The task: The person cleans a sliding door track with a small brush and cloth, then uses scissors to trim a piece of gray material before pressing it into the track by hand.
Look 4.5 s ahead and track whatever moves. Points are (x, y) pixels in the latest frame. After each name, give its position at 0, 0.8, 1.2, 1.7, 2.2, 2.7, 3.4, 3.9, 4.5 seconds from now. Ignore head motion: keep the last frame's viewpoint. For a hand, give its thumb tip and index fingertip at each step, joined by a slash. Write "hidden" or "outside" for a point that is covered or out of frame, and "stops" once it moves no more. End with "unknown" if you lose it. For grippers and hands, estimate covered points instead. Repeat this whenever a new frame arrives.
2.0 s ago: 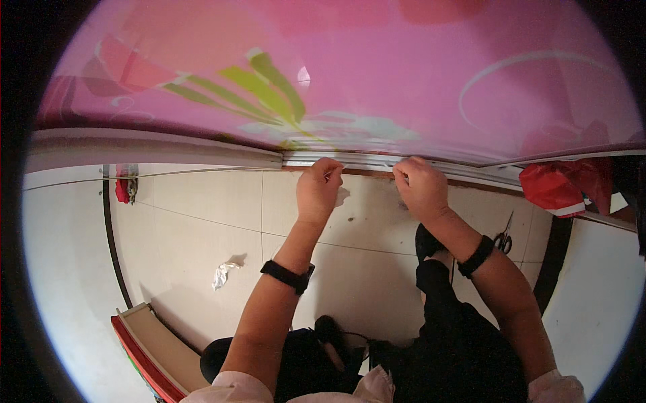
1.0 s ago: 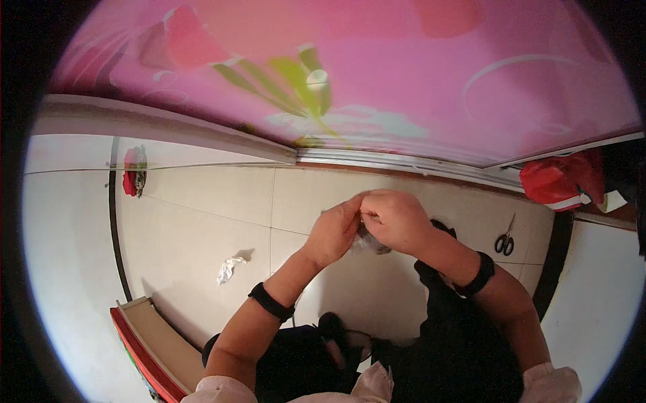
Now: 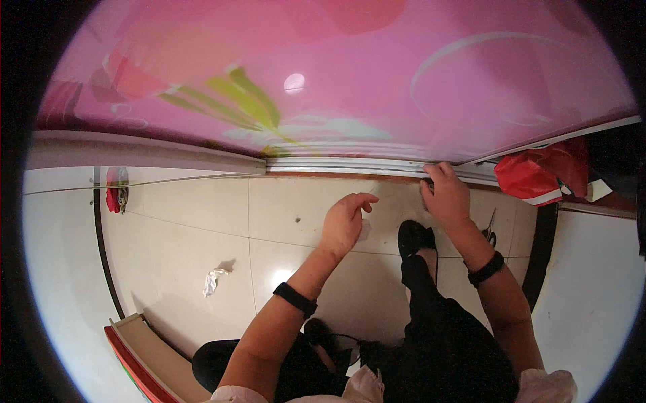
dirty gray wipe: (427, 185) (335, 164) (288, 156) (366, 157) (433, 162) (521, 172) (496, 242) (513, 212) (540, 145)
white wipe: (363, 231) (355, 234) (237, 237) (193, 240) (195, 234) (195, 242) (194, 249) (177, 252) (457, 131)
cotton swab: hidden (328, 201) (212, 191) (196, 189) (178, 186) hidden hidden hidden hidden
red plastic bag: (538, 173) (538, 173) (538, 173) (538, 173) (538, 173) (538, 173) (538, 173) (544, 151) (555, 186)
left hand: (357, 210)/(372, 199) (345, 195)/(361, 198) (209, 210)/(229, 213) (173, 214)/(184, 211) (187, 212)/(192, 205) (171, 223)/(177, 209) (174, 221)/(177, 217) (148, 224)/(150, 206) (498, 163)/(500, 138)
right hand: (425, 181)/(426, 173) (360, 214)/(365, 209) (300, 187)/(291, 177) (430, 194)/(432, 191) (431, 188)/(427, 174) (511, 186)/(511, 173) (508, 218)/(512, 221) (504, 170)/(505, 159) (528, 92)/(522, 67)

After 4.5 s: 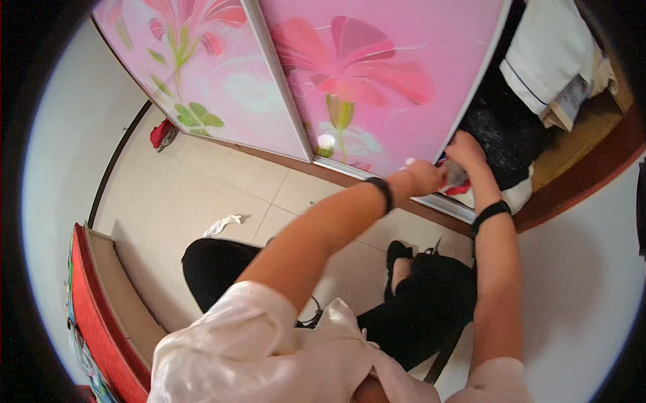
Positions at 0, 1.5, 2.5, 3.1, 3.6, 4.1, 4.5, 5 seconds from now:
dirty gray wipe: (454, 173) (419, 183) (431, 182) (438, 256) (479, 312) (482, 255) (464, 158) (469, 171)
white wipe: (410, 163) (400, 192) hidden (300, 166) (270, 145) (423, 184) (392, 174) (355, 165)
cotton swab: hidden hidden (329, 181) hidden hidden (451, 162) (449, 153) (371, 147)
red plastic bag: (457, 186) hidden (447, 161) (454, 157) stops
large black plastic bag: (505, 131) (505, 131) (505, 131) (505, 131) (505, 131) (505, 131) (483, 122) (480, 86)
left hand: (429, 181)/(433, 171) (421, 198)/(427, 189) (319, 178)/(318, 177) (304, 151)/(304, 149) (281, 123)/(285, 121) (444, 167)/(440, 161) (440, 156)/(436, 155) (368, 151)/(362, 150)
right hand: (444, 145)/(449, 136) (415, 158)/(429, 147) (437, 158)/(442, 148) (452, 236)/(458, 224) (492, 291)/(498, 283) (502, 234)/(506, 231) (468, 125)/(495, 123) (440, 73)/(458, 61)

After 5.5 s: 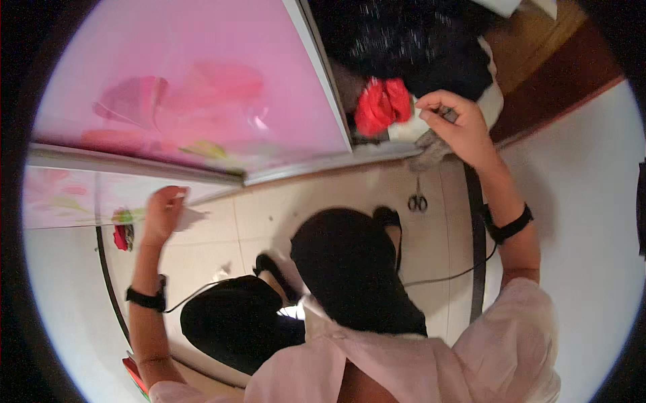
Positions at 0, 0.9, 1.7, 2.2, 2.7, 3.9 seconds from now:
dirty gray wipe: (429, 151) hidden hidden hidden (484, 334) hidden
white wipe: (192, 217) (209, 243) (208, 242) (208, 242) (185, 255) hidden
cream cloth: (487, 106) (487, 106) (487, 106) (487, 106) (487, 106) (506, 129)
black cloth: (464, 71) (464, 71) (464, 71) (464, 71) (464, 71) (481, 95)
left hand: (178, 198)/(181, 195) (217, 231)/(210, 231) (197, 228)/(193, 228) (215, 232)/(212, 234) (189, 229)/(188, 228) (386, 104)/(381, 91)
right hand: (422, 115)/(418, 107) (391, 365)/(394, 365) outside outside (488, 327)/(490, 324) (415, 74)/(425, 67)

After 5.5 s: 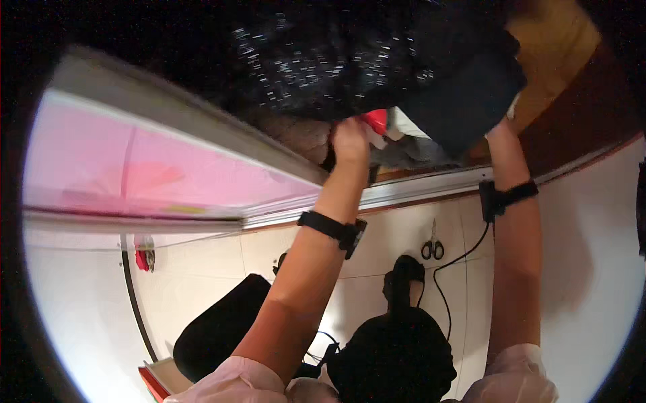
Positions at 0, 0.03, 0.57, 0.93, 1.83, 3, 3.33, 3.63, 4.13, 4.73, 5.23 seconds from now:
dirty gray wipe: hidden hidden (344, 240) (358, 228) (382, 208) (390, 255) (392, 269) (386, 257) (380, 221) (400, 204) (397, 203)
white wipe: (374, 139) (377, 141) hidden hidden hidden hidden (376, 278) (368, 275) (357, 282) stops
cotton swab: hidden hidden (315, 236) (318, 240) (346, 218) (341, 225) (349, 236) (356, 247) (350, 253) (344, 259) (348, 253)
cotton swab: hidden hidden hidden hidden hidden hidden (374, 236) (379, 230) (379, 194) (348, 191) (347, 193)
red plastic bag: (376, 121) (375, 122) (362, 129) stops
cream cloth: (407, 123) (408, 124) (405, 140) stops
black cloth: (464, 106) (469, 106) (459, 123) stops
left hand: (355, 111)/(352, 111) (354, 113)/(353, 114) (315, 213)/(324, 205) (327, 219)/(331, 210) (330, 204)/(331, 193) (347, 231)/(347, 229) (382, 252)/(383, 253) (371, 242)/(376, 250) (353, 261)/(352, 259) (353, 262)/(357, 259) (355, 259)/(363, 257)
right hand: (467, 68)/(480, 59) (468, 69)/(482, 60) (338, 170)/(326, 155) (326, 122)/(328, 117) (335, 214)/(341, 203) (370, 184)/(366, 177) (377, 247)/(374, 239) (374, 239)/(376, 235) (370, 191)/(373, 190) (352, 193)/(357, 191) (351, 193)/(355, 191)

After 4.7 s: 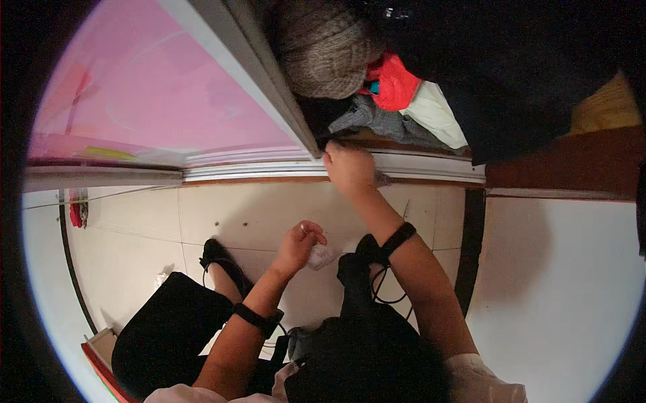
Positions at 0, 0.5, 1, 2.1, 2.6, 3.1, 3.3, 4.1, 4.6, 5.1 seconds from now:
dirty gray wipe: (382, 179) (378, 178) (351, 188) (345, 193) (381, 183) (389, 193) (398, 184) (440, 190) (462, 193) (459, 193)
white wipe: (320, 257) (320, 262) (317, 258) (318, 259) (317, 255) (306, 226) (262, 229) (352, 186) (343, 186) (341, 185)
cotton swab: (305, 231) (312, 224) (321, 216) (325, 218) (327, 216) (311, 188) (261, 190) hidden hidden (343, 145)
cotton swab: (324, 153) (321, 154) (357, 153) (345, 155) hidden hidden hidden (462, 167) (479, 174) (480, 173)
left hand: (315, 236)/(320, 233) (319, 233)/(327, 231) (315, 228)/(322, 228) (316, 228)/(320, 230) (317, 224)/(321, 227) (298, 198)/(304, 197) (250, 200)/(256, 197) (348, 157)/(345, 152) (336, 158)/(333, 156) (333, 153)/(329, 150)
right hand: (328, 155)/(334, 155) (327, 156)/(332, 154) (354, 154)/(358, 152) (346, 156)/(347, 151) (343, 153)/(343, 148) (388, 151)/(386, 147) (396, 144)/(395, 141) (454, 163)/(457, 159) (484, 175)/(485, 175) (482, 173)/(485, 173)

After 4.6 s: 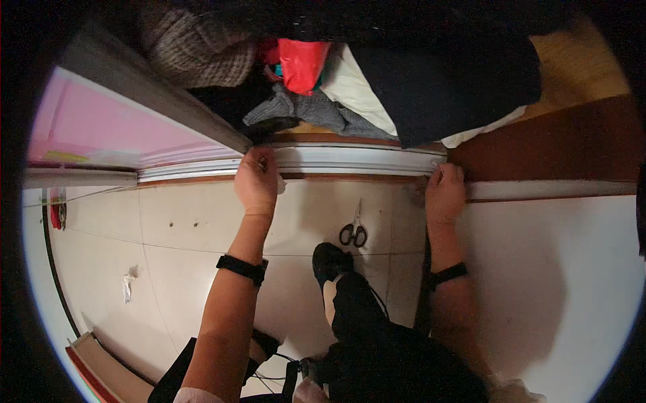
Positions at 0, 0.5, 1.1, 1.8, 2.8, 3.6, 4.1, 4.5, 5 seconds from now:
dirty gray wipe: (417, 189) (415, 189) (415, 189) (421, 188) (389, 186) (370, 185) (380, 185) stops
cotton swab: hidden (280, 141) (284, 141) (285, 141) (286, 141) (290, 139) (280, 149) (286, 148) (294, 147)
cotton swab: (437, 167) (439, 166) (440, 163) (436, 155) (397, 149) (380, 148) (397, 150) stops
left hand: (271, 155)/(269, 153) (270, 150)/(267, 147) (272, 147)/(270, 148) (273, 147)/(268, 146) (271, 148)/(268, 147) (275, 152)/(273, 151) (284, 157)/(282, 153) (290, 155)/(285, 155) (294, 153)/(292, 150)
right hand: (443, 169)/(444, 168) (442, 166)/(445, 167) (442, 163)/(447, 166) (438, 158)/(443, 156) (403, 151)/(405, 150) (383, 151)/(384, 150) (396, 153)/(399, 151) stops

